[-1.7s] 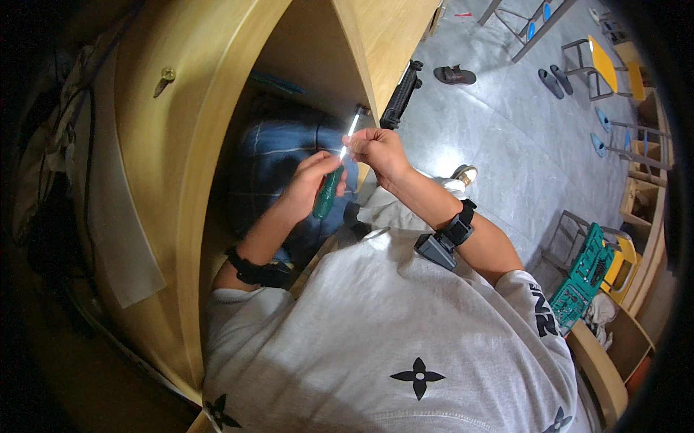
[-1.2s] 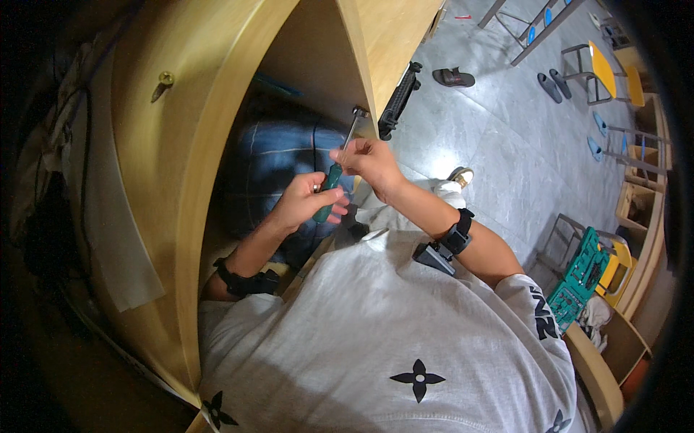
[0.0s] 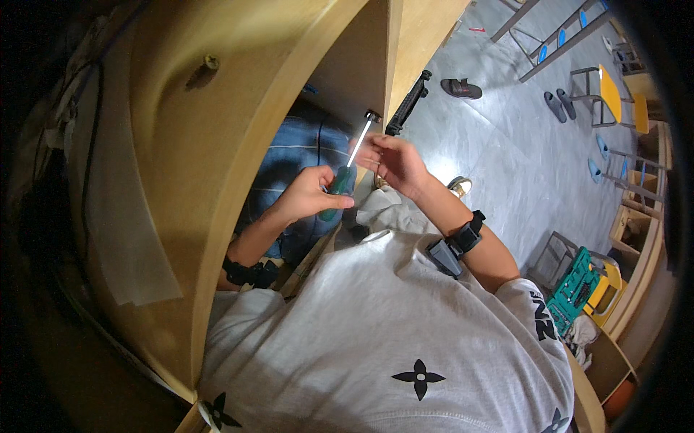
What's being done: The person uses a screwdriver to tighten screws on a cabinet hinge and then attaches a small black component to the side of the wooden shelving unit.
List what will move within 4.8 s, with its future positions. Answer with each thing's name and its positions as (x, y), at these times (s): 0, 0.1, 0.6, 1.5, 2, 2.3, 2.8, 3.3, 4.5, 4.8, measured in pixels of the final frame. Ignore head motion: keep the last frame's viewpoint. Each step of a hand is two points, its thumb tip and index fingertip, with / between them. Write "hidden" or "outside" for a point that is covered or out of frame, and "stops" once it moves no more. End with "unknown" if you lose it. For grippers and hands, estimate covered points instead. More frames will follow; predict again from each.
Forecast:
green-handled screwdriver: (346, 173) (340, 174) (337, 175) (336, 166) (335, 175) (337, 176) (335, 174) (412, 183) (449, 177) (439, 180)
small metal screw: (207, 66) (207, 66) (207, 66) (207, 66) (207, 66) (207, 66) (207, 66) (207, 66) (298, 121) (304, 130)
left hand: (348, 198)/(341, 193) (347, 196)/(335, 190) (331, 165)/(347, 184) (336, 163)/(336, 169) (336, 164)/(343, 171) (342, 169)/(342, 169) (327, 170)/(341, 180) (399, 191)/(421, 160) (280, 175)/(282, 165) (302, 174)/(296, 170)
right hand: (374, 136)/(360, 138) (383, 126)/(366, 126) (383, 124)/(373, 125) (385, 120)/(375, 122) (385, 125)/(376, 124) (385, 124)/(375, 122) (400, 150)/(387, 147) (409, 207)/(400, 190) (459, 189)/(418, 183) (453, 194)/(413, 187)

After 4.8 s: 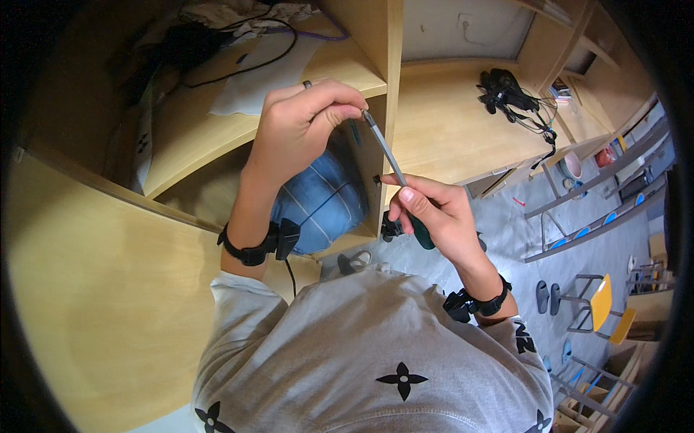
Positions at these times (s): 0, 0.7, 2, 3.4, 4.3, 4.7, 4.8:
green-handled screwdriver: (402, 182) (426, 258) (376, 221) (340, 198) stops
small metal screw: (363, 110) (389, 215) (381, 169) (360, 189) (358, 196) stops
left hand: (356, 105)/(356, 102) (384, 222)/(386, 220) (366, 178)/(371, 172) (355, 191)/(362, 172) (325, 203)/(321, 189) stops
right hand: (405, 189)/(386, 182) (424, 255)/(412, 256) (372, 240)/(363, 242) (321, 211)/(319, 207) (305, 215)/(306, 207) (317, 207)/(323, 203) (315, 218)/(319, 210)

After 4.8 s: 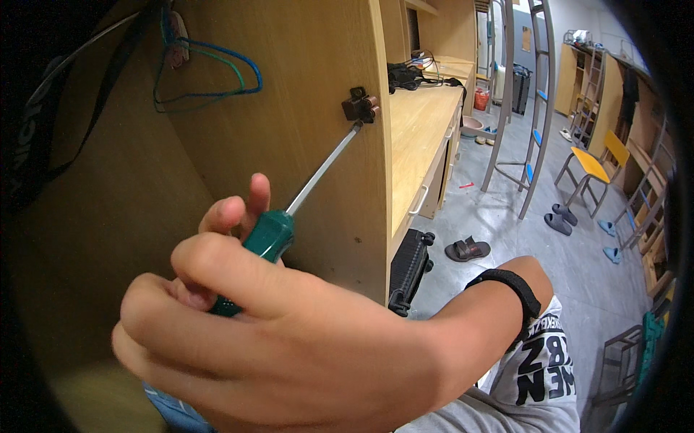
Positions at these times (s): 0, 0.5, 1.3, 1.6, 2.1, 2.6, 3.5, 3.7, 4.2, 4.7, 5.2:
green-handled screwdriver: (276, 225) (268, 219) (276, 207) (280, 212) (278, 215) (290, 210) (275, 214) (279, 217) (272, 212) (282, 214) (277, 216)
left hand: (233, 271)/(195, 206) (230, 268)/(204, 209) (232, 267)/(224, 214) (216, 274)/(211, 226) (207, 275)/(213, 231) (207, 276)/(219, 234) (202, 262)/(207, 218) (203, 251)/(206, 209) (205, 249)/(201, 206) (210, 242)/(197, 197) (212, 238)/(194, 191)

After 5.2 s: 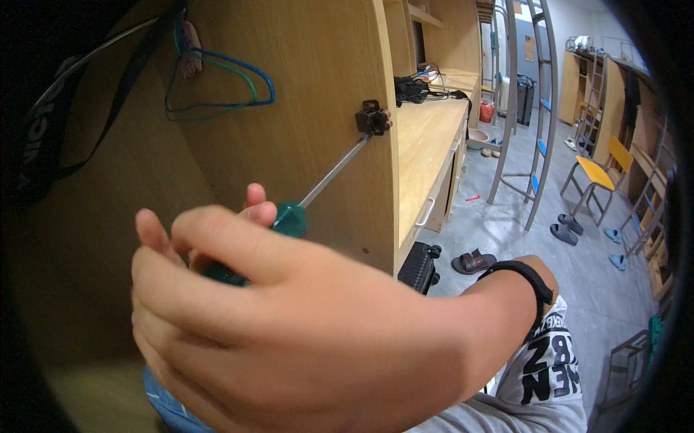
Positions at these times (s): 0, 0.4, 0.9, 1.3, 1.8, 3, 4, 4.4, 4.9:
green-handled screwdriver: (290, 218) (288, 213) (294, 217) (280, 210) (286, 213) (256, 228) (253, 207) (249, 201) (261, 183)
left hand: (226, 237)/(210, 192) (233, 229)/(210, 182) (242, 230)/(212, 182) (244, 223)/(209, 175) (250, 225)/(208, 175) (257, 305)/(193, 233) (246, 287)/(191, 216) (243, 281)/(190, 211) (262, 272)/(208, 184)
right hand: (206, 355)/(185, 301) (218, 342)/(199, 296) (223, 308)/(210, 280) (216, 326)/(191, 278) (202, 334)/(152, 281) (400, 131)/(401, 95) (399, 131)/(396, 107) stops

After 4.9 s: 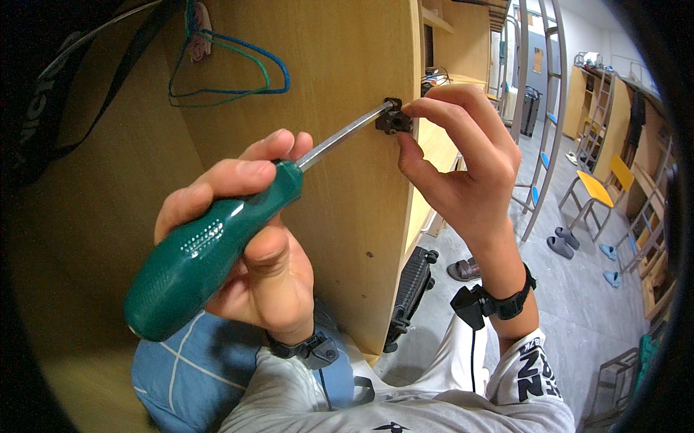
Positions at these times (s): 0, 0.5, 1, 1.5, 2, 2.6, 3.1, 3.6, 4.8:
green-handled screwdriver: (278, 182) (265, 145) (269, 146) (269, 146) (272, 147) (275, 147) (279, 147) (278, 146) (266, 146)
left hand: (274, 288)/(211, 178) (250, 196)/(189, 102) (244, 203)/(193, 128) (245, 178)/(198, 116) (237, 135)/(188, 61) (259, 187)/(147, 117) (259, 172)/(55, 201) (165, 268)/(57, 198) (160, 279)/(45, 187)
right hand: (420, 132)/(422, 107) (419, 135)/(421, 109) (388, 137)/(384, 101) (229, 139)/(201, 86) (212, 155)/(220, 122) (235, 216)/(206, 139) (405, 138)/(416, 105) (411, 132)/(420, 107) (412, 128)/(419, 104)

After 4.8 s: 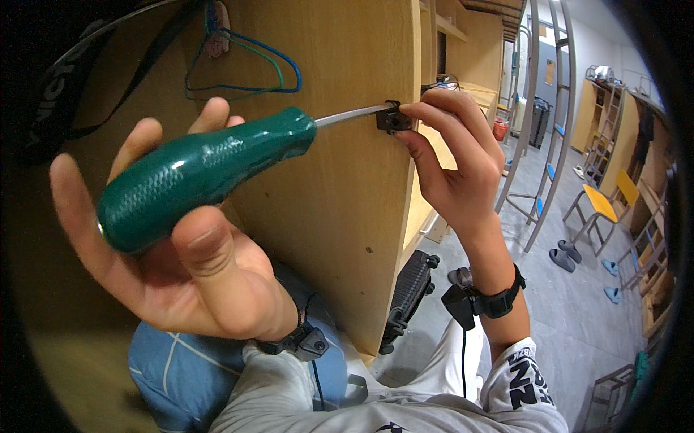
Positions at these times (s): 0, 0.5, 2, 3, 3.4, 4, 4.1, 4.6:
green-handled screwdriver: (282, 133) (281, 143) (275, 139) (284, 150) (249, 221) (306, 200) (303, 202) (381, 145)
left hand: (188, 224)/(87, 148) (142, 255)/(117, 141) (95, 180)/(155, 224) (108, 220)/(171, 244) (122, 332)/(167, 315) (185, 321)/(236, 315) (182, 322)/(232, 317) (257, 364)/(234, 315)
right hand: (413, 130)/(420, 109) (412, 131)/(419, 110) (417, 133)/(423, 111) (415, 133)/(417, 114) (423, 141)/(429, 106) (458, 149)/(467, 111) (457, 151)/(466, 112) (312, 251)/(310, 202)

